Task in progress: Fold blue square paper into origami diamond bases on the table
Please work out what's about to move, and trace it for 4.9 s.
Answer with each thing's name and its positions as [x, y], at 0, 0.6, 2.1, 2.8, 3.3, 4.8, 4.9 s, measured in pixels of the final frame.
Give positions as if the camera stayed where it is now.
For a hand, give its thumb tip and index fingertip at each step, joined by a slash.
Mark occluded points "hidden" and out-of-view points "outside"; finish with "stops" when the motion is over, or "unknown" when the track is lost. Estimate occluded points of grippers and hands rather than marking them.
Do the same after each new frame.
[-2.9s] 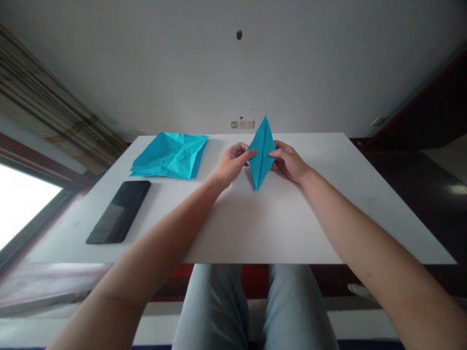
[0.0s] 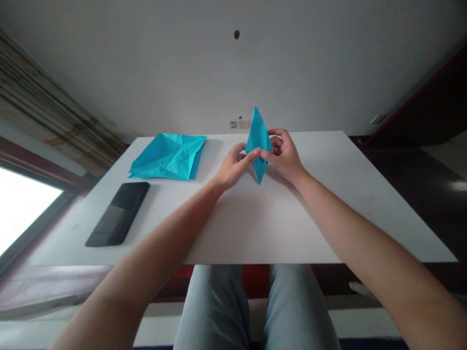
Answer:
blue origami paper: [258, 144] [258, 152] [250, 156] [256, 153] [262, 151] [256, 142] [255, 143]
left hand: [260, 148]/[254, 154] [260, 150]/[251, 153] [246, 145]/[244, 152] [246, 148]/[240, 138] unknown
right hand: [256, 152]/[266, 136] [257, 148]/[263, 152] [254, 156]/[255, 147] [262, 147]/[258, 145] [269, 141]/[260, 137] [259, 148]/[266, 125] [257, 149]/[263, 127]

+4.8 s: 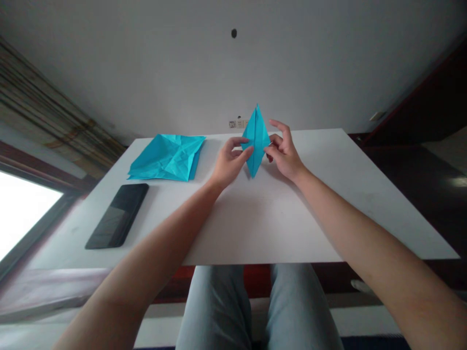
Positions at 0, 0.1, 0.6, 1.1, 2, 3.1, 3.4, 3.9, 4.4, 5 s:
blue origami paper: [255, 141] [254, 142] [250, 146] [247, 142] [248, 144] [250, 146] [253, 146] [264, 136] [258, 133] [256, 136]
left hand: [251, 148]/[247, 143] [256, 153]/[244, 142] [253, 154]/[239, 141] [241, 144]/[235, 145] [242, 141]/[237, 137] [238, 134]/[239, 142] [239, 137]/[239, 139] [257, 160]/[253, 144] [244, 137]/[239, 139] [245, 139]/[242, 137]
right hand: [258, 147]/[265, 124] [256, 148]/[262, 126] [253, 153]/[259, 145] [252, 154]/[258, 153] [253, 153]/[258, 135] [257, 144]/[263, 144] [260, 140]/[263, 143] [267, 131]/[273, 134] [269, 134]/[278, 139] [277, 127]/[281, 137]

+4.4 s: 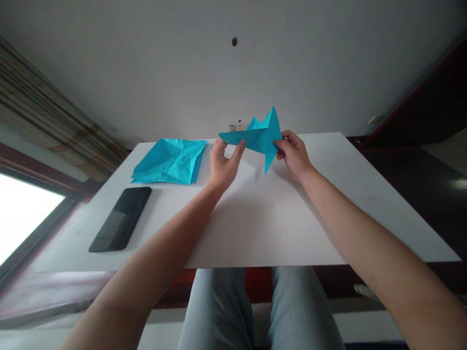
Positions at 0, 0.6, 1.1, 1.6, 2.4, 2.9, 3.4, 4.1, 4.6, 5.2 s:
blue origami paper: [259, 137] [257, 140] [251, 142] [244, 134] [254, 131] [274, 147] [258, 142] [249, 127] [257, 136] [247, 143]
left hand: [245, 141]/[240, 144] [246, 143]/[243, 141] [246, 143]/[239, 146] [241, 140]/[236, 139] [236, 137]/[236, 135] [267, 188]/[267, 165] unknown
right hand: [270, 139]/[278, 143] [277, 131]/[281, 141] [259, 157]/[270, 125] [259, 152]/[266, 134] [279, 138]/[279, 134] [294, 123]/[289, 123] [286, 127]/[278, 130] [273, 145]/[276, 139] [280, 136]/[278, 140] [265, 162]/[263, 149]

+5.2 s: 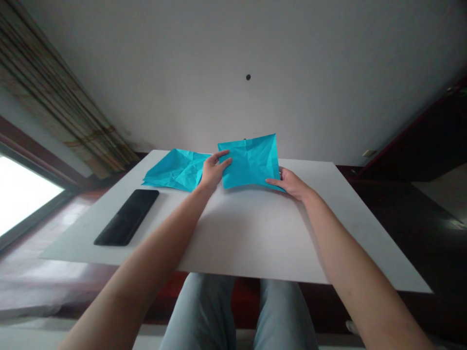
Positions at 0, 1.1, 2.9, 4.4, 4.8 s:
blue origami paper: [250, 162] [190, 171] hidden [181, 170] [181, 170]
blue origami paper: hidden hidden hidden [256, 167] [258, 179]
left hand: [233, 159]/[229, 151] [186, 177]/[171, 168] unknown
right hand: [264, 181]/[263, 169] [264, 175]/[269, 169] [261, 181]/[260, 180] [273, 166]/[274, 163] [278, 166]/[279, 169]

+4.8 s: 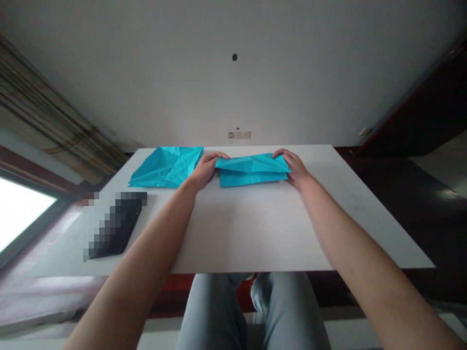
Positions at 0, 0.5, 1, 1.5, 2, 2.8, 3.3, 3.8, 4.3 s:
blue origami paper: [253, 169] [247, 184] [252, 162] [255, 160] [253, 159] [255, 163] [250, 162] [254, 178] [251, 168]
left hand: [226, 159]/[226, 158] [241, 165]/[239, 170] [250, 157]/[244, 163] [247, 157]/[241, 163] [245, 161]/[236, 150] [245, 153]/[237, 156] [241, 149]/[235, 158] [250, 167]/[239, 176] [241, 161]/[237, 166]
right hand: [273, 154]/[274, 157] [261, 168]/[258, 154] [266, 149]/[258, 157] [258, 159]/[255, 160] [261, 158]/[265, 141] [258, 153]/[264, 158] [264, 150]/[265, 160] [255, 164]/[260, 171] [259, 162]/[265, 164]

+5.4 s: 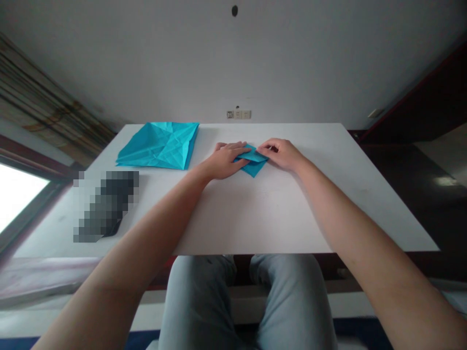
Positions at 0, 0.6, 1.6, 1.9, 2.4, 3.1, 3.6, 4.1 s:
left hand: [247, 160]/[253, 150] [241, 149]/[243, 151] [247, 166]/[252, 155] [247, 166]/[252, 160] [243, 161]/[247, 154] [257, 170]/[255, 154] [249, 170]/[249, 160] [252, 170]/[249, 160]
right hand: [254, 150]/[257, 155] [258, 155]/[257, 151] [257, 162]/[255, 157] [255, 172]/[253, 157] [258, 149]/[256, 147] [262, 151]/[259, 149] stops

